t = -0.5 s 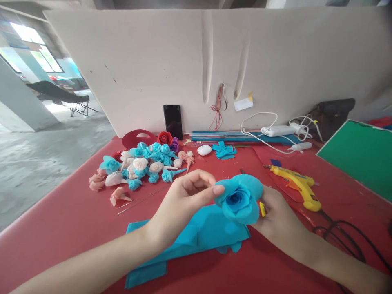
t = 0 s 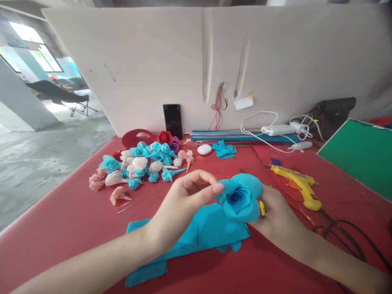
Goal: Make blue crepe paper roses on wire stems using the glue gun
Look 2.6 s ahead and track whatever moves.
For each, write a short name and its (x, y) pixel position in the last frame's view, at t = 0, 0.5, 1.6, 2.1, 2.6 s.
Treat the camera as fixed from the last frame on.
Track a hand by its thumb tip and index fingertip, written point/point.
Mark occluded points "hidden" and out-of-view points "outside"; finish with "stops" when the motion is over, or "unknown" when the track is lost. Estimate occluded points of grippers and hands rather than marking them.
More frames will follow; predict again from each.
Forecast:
large blue crepe paper rose: (239, 198) (239, 200) (241, 205) (222, 184) (113, 130)
left hand: (224, 184)/(218, 192) (224, 183)/(218, 192) (227, 211)/(234, 190) (220, 199)/(219, 180) (115, 130)/(116, 122)
right hand: (232, 206)/(225, 195) (234, 206)/(227, 195) (232, 208)/(229, 205) (230, 201)/(223, 195) (231, 197)/(227, 196)

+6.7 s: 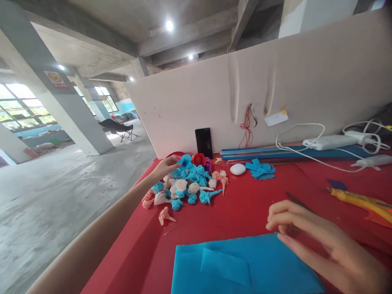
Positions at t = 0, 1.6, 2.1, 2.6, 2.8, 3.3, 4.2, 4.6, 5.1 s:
thin stem stick: hidden hidden hidden hidden hidden (175, 230) (217, 224) (244, 220) (326, 229)
right hand: (276, 235)/(270, 235) (279, 233)/(275, 232) (279, 233)/(275, 232) (280, 230)/(273, 228) (280, 228)/(274, 226) (282, 282)/(266, 279) (284, 293)/(262, 283) (264, 243)/(257, 249) (301, 214)/(300, 230)

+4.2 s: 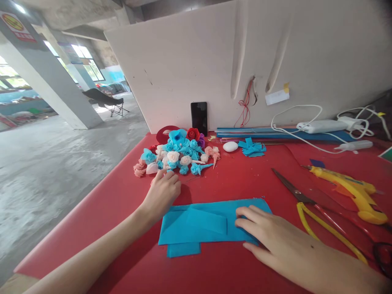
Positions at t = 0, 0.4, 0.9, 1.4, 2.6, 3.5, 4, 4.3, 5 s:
thin stem stick: (203, 186) (228, 182) (301, 179) hidden (287, 276) outside outside outside (361, 188)
small blue crepe paper petal: hidden hidden hidden hidden (266, 247) (282, 290) (286, 289) (287, 284) (287, 194)
left hand: (186, 186)/(186, 181) (218, 197)/(217, 206) (266, 211)/(266, 215) (243, 240)/(253, 240) (245, 236)/(255, 239) (246, 237)/(255, 238) (244, 236)/(256, 239) (246, 235)/(256, 238) (280, 194)/(281, 201)
right hand: (252, 240)/(236, 234) (243, 202)/(236, 207) (281, 176)/(276, 189) (281, 248)/(281, 258) (283, 253)/(273, 251) outside/(285, 286) (306, 290)/(281, 281) (307, 284)/(283, 275) (303, 186)/(292, 199)

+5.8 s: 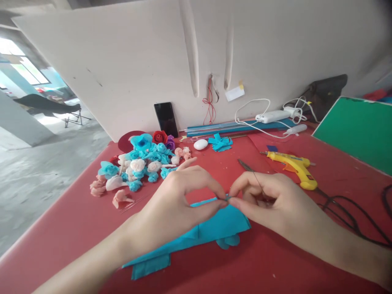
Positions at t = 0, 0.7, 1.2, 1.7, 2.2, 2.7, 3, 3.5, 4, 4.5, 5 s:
thin stem stick: (260, 186) (260, 176) (258, 169) (252, 177) (261, 164) (260, 162) (259, 162) (260, 163) (261, 160) (253, 165) (248, 170)
small blue crepe paper petal: (227, 198) (233, 185) (231, 180) (231, 188) (222, 187) (225, 191) (226, 192) (231, 197) (228, 195) (231, 186) (227, 206)
left hand: (224, 202)/(225, 202) (229, 183)/(227, 186) (228, 184)/(224, 187) (230, 187)/(226, 187) (222, 179)/(221, 185) (226, 184)/(223, 189) (227, 185)/(223, 190) (229, 195)/(231, 198) (226, 194)/(229, 196) (227, 185)/(225, 189) (219, 180)/(220, 182)
right hand: (228, 201)/(233, 206) (225, 193)/(222, 188) (229, 183)/(229, 189) (226, 193)/(230, 195) (228, 187)/(233, 184) (233, 172)/(228, 176) (235, 176)/(231, 180) (236, 183)/(234, 185) (232, 182)/(231, 178) (227, 187)/(224, 172) (225, 204)/(220, 184)

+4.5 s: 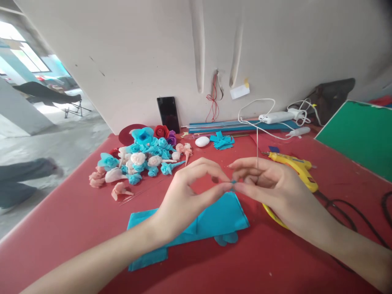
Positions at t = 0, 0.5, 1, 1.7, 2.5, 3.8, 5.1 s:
thin stem stick: (258, 163) (252, 168) (252, 168) (251, 171) (250, 171) (235, 180) (245, 175)
small blue crepe paper petal: (233, 183) (229, 203) (230, 204) (230, 187) (230, 186) (220, 169) (233, 170)
left hand: (230, 182)/(228, 186) (222, 177)/(224, 179) (215, 174)/(218, 181) (210, 180)/(206, 187) (206, 169)/(217, 167) (222, 167)/(213, 175) (224, 197)/(229, 163)
right hand: (229, 184)/(227, 168) (227, 200)/(223, 180) (229, 201)/(223, 183) (228, 181)/(226, 169) (228, 181)/(227, 170) (236, 184)/(218, 199) (240, 182)/(240, 201)

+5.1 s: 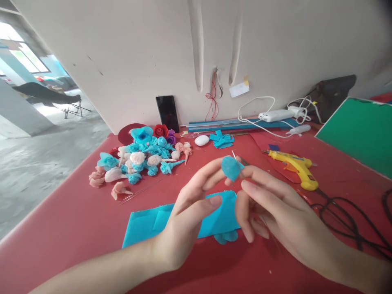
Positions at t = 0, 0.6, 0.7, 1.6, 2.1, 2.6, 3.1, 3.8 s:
thin stem stick: (244, 173) (241, 187) (240, 189) (237, 192) (236, 194) (234, 196) (233, 195) (233, 193)
small blue crepe paper petal: (232, 168) (226, 184) (225, 186) (224, 188) (223, 190) (222, 190) (222, 194) (217, 186)
left hand: (222, 195)/(228, 161) (217, 162)/(235, 179) (221, 169)/(233, 183) (220, 178)/(226, 193) (222, 178)/(222, 189) (221, 180)/(220, 190) (223, 179)/(223, 191) (219, 173)/(217, 184)
right hand: (239, 180)/(239, 199) (239, 192)/(245, 220) (236, 193)/(244, 223) (234, 197)/(239, 222) (234, 199)/(242, 224) (230, 200)/(226, 212) (230, 197)/(219, 206) (229, 191)/(234, 210)

